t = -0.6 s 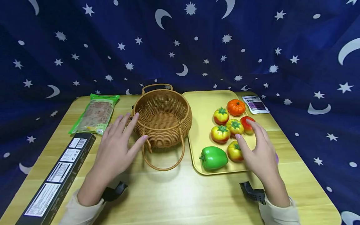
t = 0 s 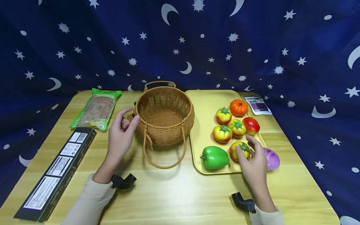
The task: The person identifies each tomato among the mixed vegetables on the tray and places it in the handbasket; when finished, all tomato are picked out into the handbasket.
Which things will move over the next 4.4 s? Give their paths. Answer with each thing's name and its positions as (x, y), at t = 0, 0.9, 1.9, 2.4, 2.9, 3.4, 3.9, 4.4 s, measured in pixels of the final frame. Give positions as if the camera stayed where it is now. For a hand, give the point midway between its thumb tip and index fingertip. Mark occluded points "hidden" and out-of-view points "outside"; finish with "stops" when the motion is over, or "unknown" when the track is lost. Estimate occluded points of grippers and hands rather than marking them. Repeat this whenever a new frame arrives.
yellow-red tomato: (240, 151) (239, 151) (214, 116) (186, 95) (165, 83) (158, 88) (155, 98) (176, 108)
right hand: (247, 142) (243, 146) (218, 109) (187, 87) (164, 76) (156, 83) (153, 96) (154, 101)

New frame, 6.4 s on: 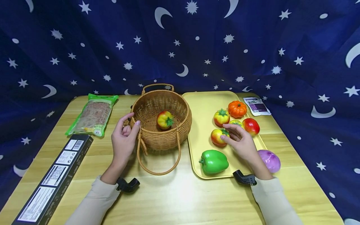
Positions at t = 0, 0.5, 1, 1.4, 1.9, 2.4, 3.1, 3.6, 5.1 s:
yellow-red tomato: (220, 137) (217, 139) (217, 139) (218, 137) (221, 131) (220, 119) (196, 99) (172, 94) (155, 129)
right hand: (227, 132) (225, 135) (227, 135) (228, 134) (231, 128) (231, 115) (204, 94) (178, 89) (154, 102)

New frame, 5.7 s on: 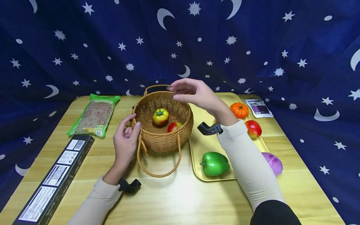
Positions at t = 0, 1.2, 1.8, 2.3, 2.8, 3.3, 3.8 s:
yellow-red tomato: hidden (236, 131) (231, 133) (230, 134) (231, 134) (229, 130) (219, 119)
right hand: (176, 92) (244, 120) (237, 129) (236, 130) (237, 130) (235, 126) (223, 115)

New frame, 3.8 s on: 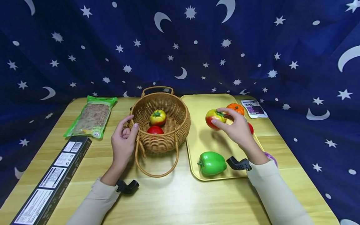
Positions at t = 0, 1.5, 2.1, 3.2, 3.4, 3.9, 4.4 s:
yellow-red tomato: (215, 119) (165, 101) (161, 110) (169, 125) stops
right hand: (219, 115) (164, 96) (159, 105) (181, 100) (202, 99) (237, 106) (253, 117)

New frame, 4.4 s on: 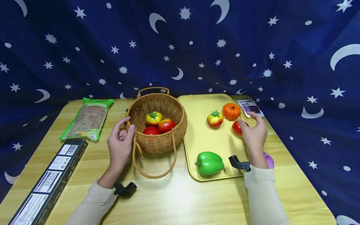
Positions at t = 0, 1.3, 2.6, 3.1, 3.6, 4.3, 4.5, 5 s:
red tomato: (239, 128) (240, 126) (206, 99) (183, 93) (158, 95) (147, 108) (139, 123) (139, 123)
right hand: (249, 117) (246, 122) (211, 95) (186, 89) (160, 92) (148, 103) (151, 99) (189, 86)

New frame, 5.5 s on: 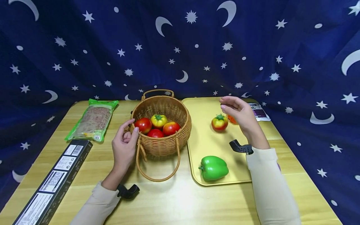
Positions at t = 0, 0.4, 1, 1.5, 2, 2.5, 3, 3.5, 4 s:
yellow-red tomato: (220, 122) (220, 122) (220, 121) (219, 122) (219, 120) (216, 114) (202, 110) (175, 102) (161, 105)
right hand: (226, 103) (233, 112) (226, 118) (222, 120) (223, 118) (222, 111) (208, 106) (179, 97) (161, 101)

